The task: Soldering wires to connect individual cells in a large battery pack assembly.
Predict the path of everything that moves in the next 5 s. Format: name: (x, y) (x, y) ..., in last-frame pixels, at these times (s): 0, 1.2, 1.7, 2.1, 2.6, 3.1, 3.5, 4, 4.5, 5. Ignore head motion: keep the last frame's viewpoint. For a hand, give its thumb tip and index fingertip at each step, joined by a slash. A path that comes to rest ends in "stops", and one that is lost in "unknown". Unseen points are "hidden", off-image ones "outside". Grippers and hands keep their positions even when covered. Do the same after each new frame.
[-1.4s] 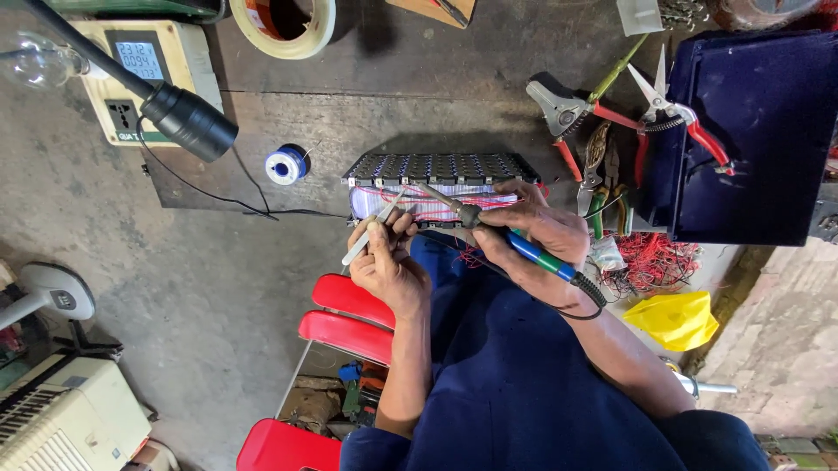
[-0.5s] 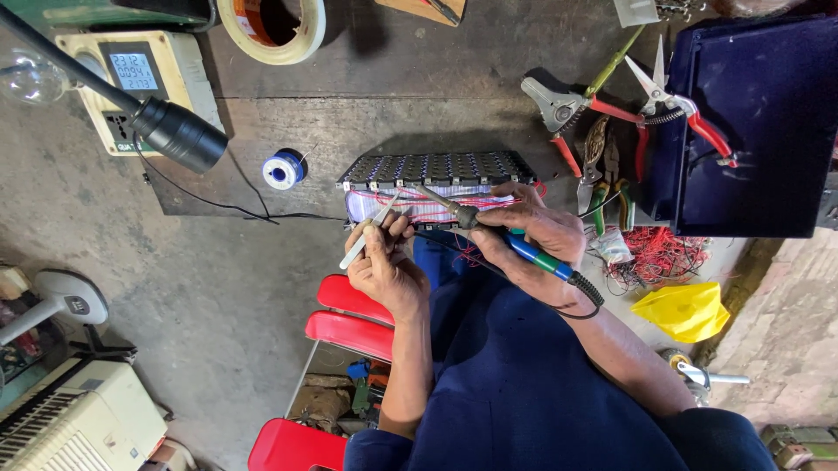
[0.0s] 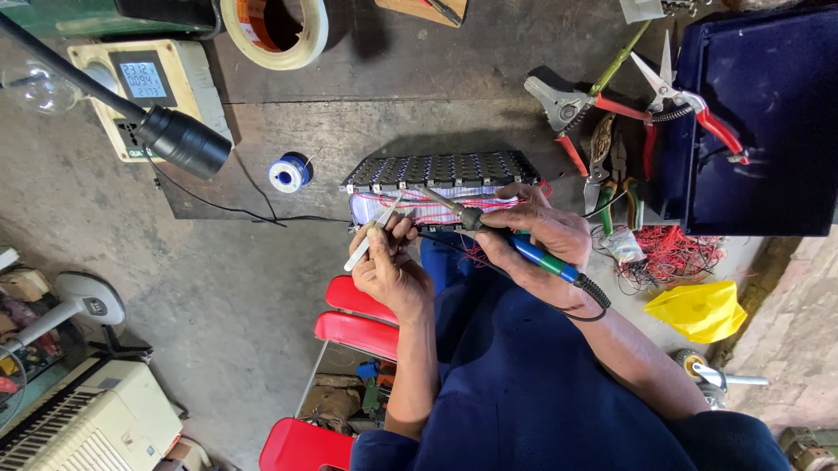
blue-handled soldering iron: (513, 241) (565, 255) (558, 261) (555, 268) (455, 109) (436, 7) hidden hidden hidden hidden
metal tweezers: (373, 233) (376, 233) (375, 233) (363, 284) hidden hidden hidden (313, 201) (292, 204) (295, 206)
left hand: (373, 232)/(372, 226) (375, 234)/(374, 227) (375, 232)/(374, 226) (384, 277)/(410, 272) (297, 323)/(310, 320) (254, 146)/(250, 145) (273, 143)/(265, 147) (320, 201)/(325, 190) (302, 200)/(315, 194) (305, 205)/(321, 204)
right hand: (494, 239)/(480, 216) (552, 240)/(553, 229) (541, 245)/(544, 233) (523, 264)/(525, 245) (412, 57)/(421, 53) outside (436, 99)/(447, 89) (391, 188)/(390, 191) (398, 189)/(400, 198) (415, 194)/(403, 207)

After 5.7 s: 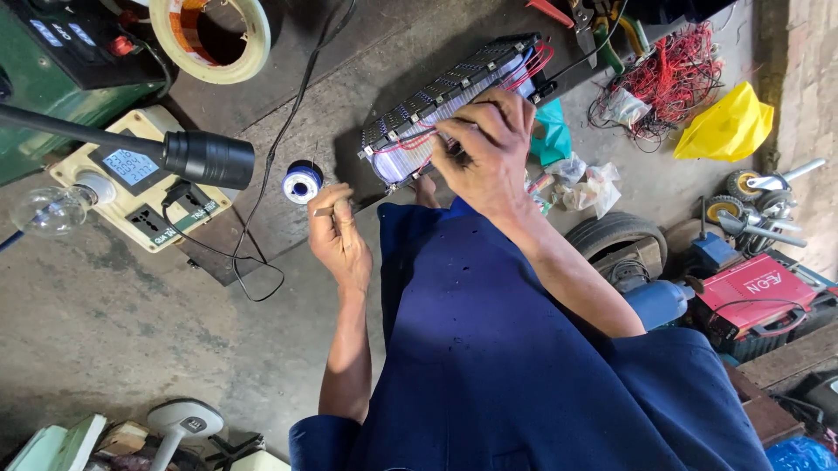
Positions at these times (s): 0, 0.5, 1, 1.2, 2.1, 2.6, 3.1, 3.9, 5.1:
metal tweezers: (330, 209) (349, 200) (346, 197) (363, 187) (478, 158) (482, 142) hidden hidden hidden
left hand: (338, 201)/(350, 193) (361, 194)/(368, 187) (346, 182)/(354, 169) (377, 164)/(367, 170) (455, 158)/(457, 121) (462, 141)/(462, 104) (501, 151)/(486, 140) (499, 173)/(500, 185) (487, 149)/(490, 163)
right hand: (434, 130)/(439, 129) (429, 117)/(426, 129) (492, 98)/(500, 85) (471, 94)/(481, 93) (528, 70)/(529, 65) (529, 61)/(524, 64) (757, 7)/outside (537, 54)/(532, 50) (519, 98)/(516, 98)

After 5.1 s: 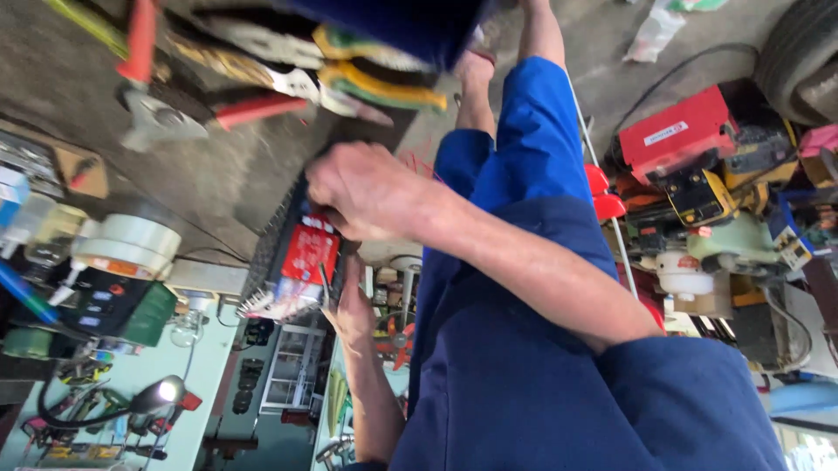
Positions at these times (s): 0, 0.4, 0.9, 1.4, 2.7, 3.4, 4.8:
metal tweezers: hidden hidden (137, 184) (165, 182) (182, 169) stops
thin red wire: hidden hidden hidden hidden (315, 341) hidden (231, 409)
left hand: (354, 249)/(365, 259) (437, 318)/(444, 304) (155, 187)/(150, 174) (181, 174)/(160, 165) (344, 345)/(297, 328) (332, 348)/(328, 338) (219, 437)/(211, 429)
right hand: (329, 215)/(332, 207) (338, 205)/(337, 209) (324, 190)/(317, 180) (307, 196)/(310, 190) (377, 372)/(342, 316) unknown

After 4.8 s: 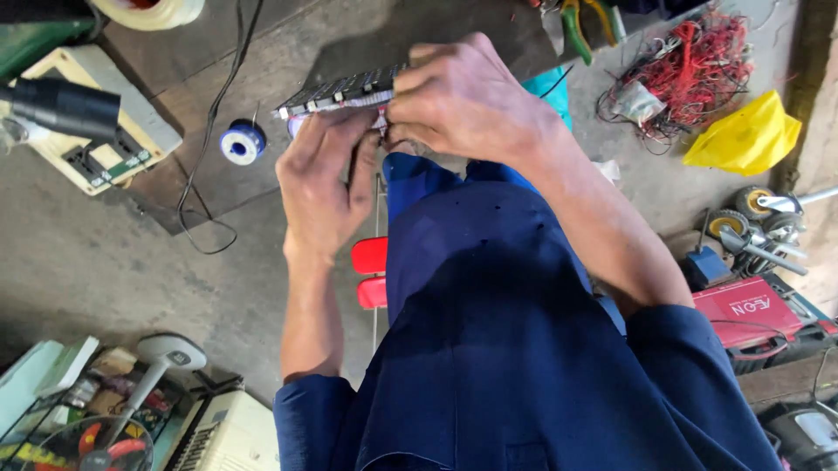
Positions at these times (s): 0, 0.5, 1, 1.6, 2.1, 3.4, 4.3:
thin red wire: (384, 122) (423, 119) (424, 110) (434, 113) (405, 112) (433, 108) (424, 108)
left hand: (370, 131)/(372, 114) (363, 147)/(364, 154) (365, 142)/(370, 154) (376, 146)/(373, 149) (369, 141)/(364, 147) (378, 133)/(382, 145) (375, 134)/(373, 147)
right hand: (382, 129)/(426, 120) (464, 70)/(458, 46) (486, 93)/(484, 82) (563, 24)/(568, 26) (554, 60)/(557, 55) (493, 89)/(499, 59) (522, 87)/(511, 79)

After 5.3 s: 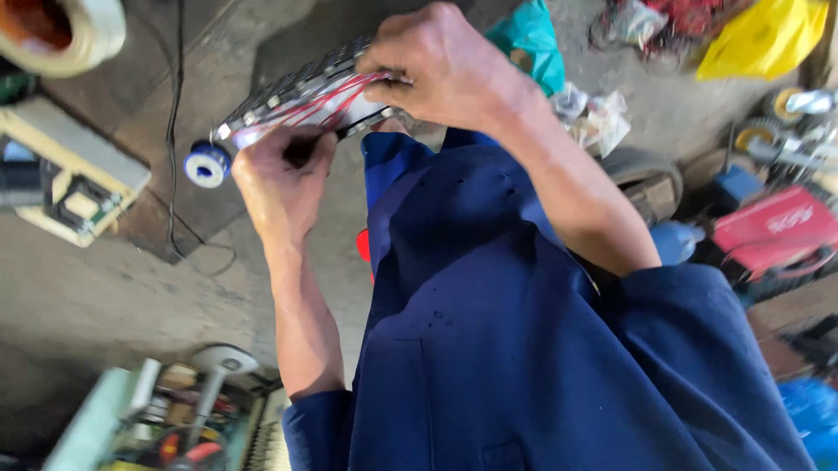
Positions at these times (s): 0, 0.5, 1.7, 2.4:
thin red wire: (347, 102) (363, 92) hidden (411, 65)
left hand: (323, 139)/(327, 136) (330, 134)/(329, 139) (329, 111)/(329, 107) (367, 102)/(371, 104)
right hand: (362, 89)/(366, 77) outside/(622, 8) (343, 168)/(347, 159) (522, 74)/(507, 82)

